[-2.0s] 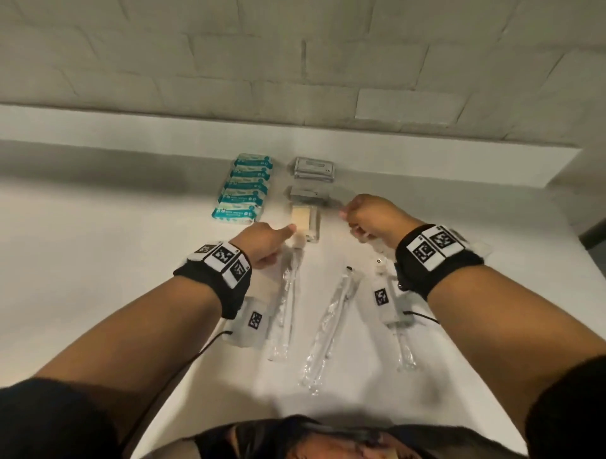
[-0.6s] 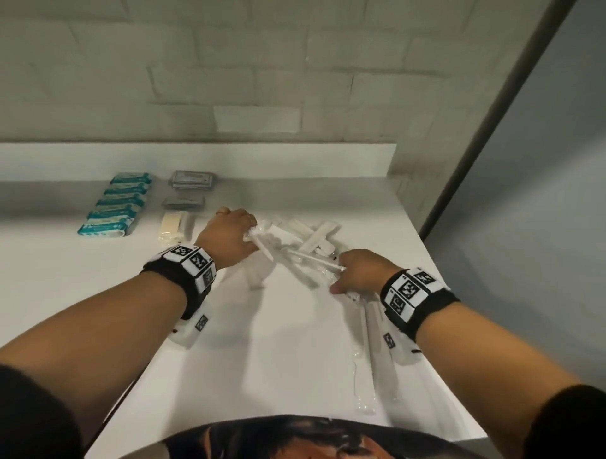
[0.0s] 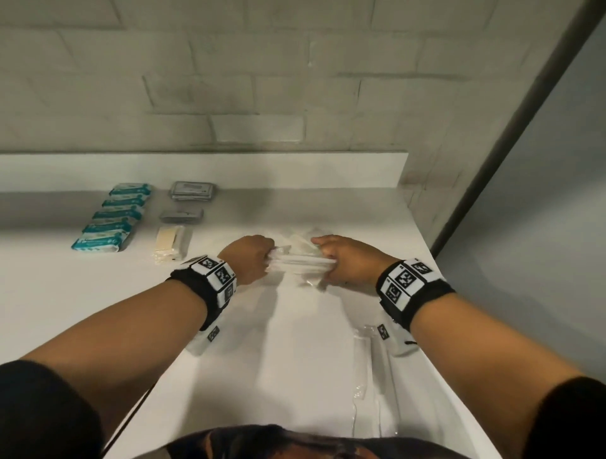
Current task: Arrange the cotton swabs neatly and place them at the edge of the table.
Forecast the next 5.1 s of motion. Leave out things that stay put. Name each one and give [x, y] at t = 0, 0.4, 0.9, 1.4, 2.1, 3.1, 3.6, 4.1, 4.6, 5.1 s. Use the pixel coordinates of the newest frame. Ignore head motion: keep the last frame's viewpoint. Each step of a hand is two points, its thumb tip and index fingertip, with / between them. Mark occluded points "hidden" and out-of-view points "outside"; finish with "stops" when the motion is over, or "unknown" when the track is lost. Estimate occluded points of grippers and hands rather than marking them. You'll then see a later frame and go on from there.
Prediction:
wrapped cotton swab: [289, 257] [219, 248] [257, 232] [254, 245] [244, 238] [264, 231] [251, 224] [245, 199] stops
wrapped cotton swab: hidden hidden [289, 226] [279, 234] [286, 241] [284, 224] [277, 230] [256, 198] stops
wrapped cotton swab: [305, 262] [296, 283] [326, 214] [296, 202] [296, 202] [296, 202] [296, 202] [296, 202] [302, 195] [266, 200]
left hand: [267, 266]/[265, 255] [205, 273]/[204, 259] [279, 204]/[246, 204] [235, 254]/[258, 234] [237, 266]/[230, 270] [256, 258]/[261, 237] [251, 253]/[255, 239] [252, 226]/[253, 223] [263, 227]/[264, 216] [263, 232]/[264, 227]
right hand: [324, 283]/[315, 266] [325, 308]/[314, 301] [321, 226]/[340, 210] [296, 239]/[273, 236] [301, 252]/[285, 249] [285, 264]/[293, 233] [296, 235]/[292, 228] [257, 234]/[258, 225] [314, 227]/[322, 196] [282, 216]/[277, 212]

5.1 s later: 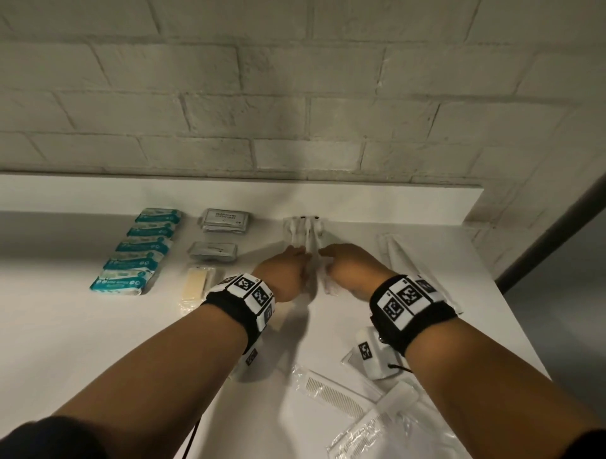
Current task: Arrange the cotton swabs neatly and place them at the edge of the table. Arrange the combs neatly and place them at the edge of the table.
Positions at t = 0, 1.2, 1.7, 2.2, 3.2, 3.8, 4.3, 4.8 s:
wrapped cotton swab: [387, 252] [343, 254] [329, 257] [323, 246] stops
wrapped cotton swab: [417, 268] [417, 268] [417, 268] [388, 267] [345, 259] [341, 255] [336, 244] [336, 244]
wrapped white comb: [331, 395] [331, 395] [331, 395] [331, 395] [331, 395] [331, 395] [358, 393] [323, 375]
left hand: [307, 279]/[307, 271] [322, 280]/[330, 262] [328, 280]/[328, 267] [339, 295]/[341, 261] [338, 298]/[339, 258] [342, 298]/[342, 255] [344, 415]/[338, 381] [297, 392]/[298, 377]
right hand: [331, 262]/[323, 254] [365, 268]/[365, 259] [341, 264]/[351, 270] [396, 262]/[388, 258] [356, 286]/[351, 250] [366, 275]/[360, 226] [438, 408]/[423, 366] outside

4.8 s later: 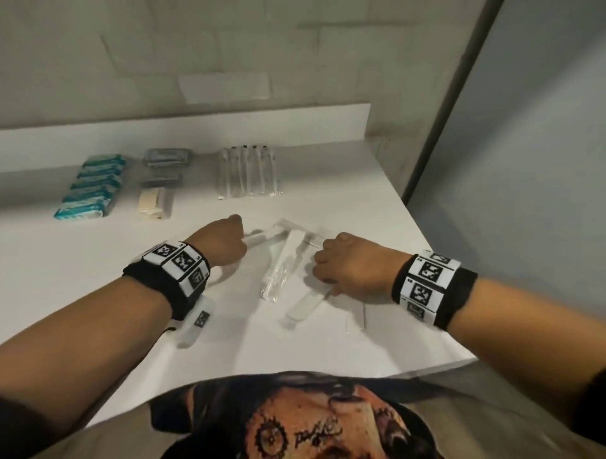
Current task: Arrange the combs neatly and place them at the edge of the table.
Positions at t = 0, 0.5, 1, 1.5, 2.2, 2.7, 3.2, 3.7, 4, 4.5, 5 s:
wrapped white comb: [283, 264] [283, 256] [261, 260] [271, 249] [312, 168] [312, 183] [309, 187] [301, 174] stops
wrapped white comb: [258, 238] [290, 247] [275, 246] [282, 237] hidden hidden hidden hidden hidden hidden hidden
wrapped white comb: [308, 236] [315, 240] [307, 235] [305, 228] [337, 182] [326, 158] [322, 168] [320, 158] [321, 152] stops
wrapped white comb: [312, 301] [350, 304] hidden hidden hidden hidden hidden [346, 197] [346, 197] [345, 187] [331, 162]
left hand: [237, 243]/[237, 237] [290, 281]/[272, 264] [269, 272]/[252, 262] [274, 261]/[260, 252] [319, 164]/[315, 141] [308, 171]/[297, 159] [312, 189]/[309, 185] [306, 181]/[308, 174] stops
right hand: [335, 295]/[330, 285] [339, 280]/[369, 262] [334, 258]/[338, 249] [328, 247]/[328, 247] [328, 171]/[328, 173] [329, 169]/[326, 176] [327, 178]/[323, 171] [325, 178]/[321, 165] [333, 168]/[344, 159] [347, 195]/[351, 193] [356, 160]/[343, 160]

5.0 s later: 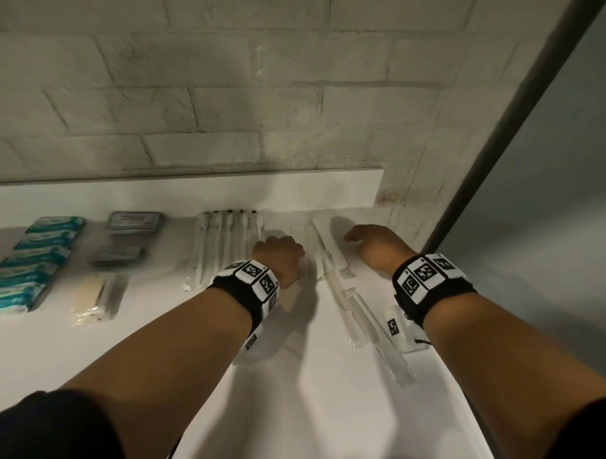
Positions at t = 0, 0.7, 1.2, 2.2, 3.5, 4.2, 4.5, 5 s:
wrapped white comb: [331, 248] [329, 250] [329, 250] [329, 250] [348, 259] [366, 254] [364, 254] [359, 256]
wrapped white comb: [382, 339] [354, 337] [368, 373] [381, 343] [368, 255] [383, 258] stops
left hand: [293, 266]/[304, 247] [296, 266]/[304, 248] [328, 282]/[330, 267] [339, 318]/[359, 307] [340, 290]/[335, 267] [366, 283]/[354, 248] [365, 281]/[354, 248] [354, 267]/[343, 239]
right hand: [363, 246]/[347, 241] [335, 302]/[335, 304] [348, 322]/[352, 313] [385, 332]/[379, 304] [354, 274]/[346, 245] [384, 275]/[369, 241] [384, 270]/[368, 237] [382, 263]/[369, 244]

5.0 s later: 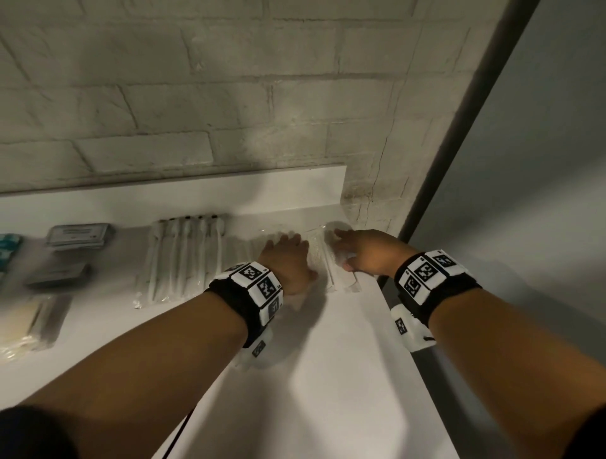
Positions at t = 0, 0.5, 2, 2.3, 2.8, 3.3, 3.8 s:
wrapped white comb: [273, 241] [261, 243] [239, 254] [245, 245] [245, 245] [248, 243] [251, 245]
wrapped white comb: [301, 237] [301, 237] [273, 257] [270, 254] [270, 254] [271, 241] [273, 241]
wrapped white comb: [324, 257] [317, 256] [309, 240] [309, 240] [309, 240] [304, 256] [306, 252]
wrapped white comb: [344, 257] [336, 251] [327, 239] [327, 239] [327, 239] [327, 239] [325, 246]
left hand: [318, 270]/[307, 240] [303, 275]/[299, 255] [247, 286]/[245, 265] [251, 281]/[251, 255] [250, 281]/[251, 253] [276, 281]/[279, 259] [303, 284]/[304, 264]
right hand: [346, 264]/[334, 244] [328, 279]/[320, 265] [290, 285]/[286, 284] [285, 285]/[285, 284] [281, 281]/[276, 277] [308, 278]/[300, 268] [330, 264]/[325, 264]

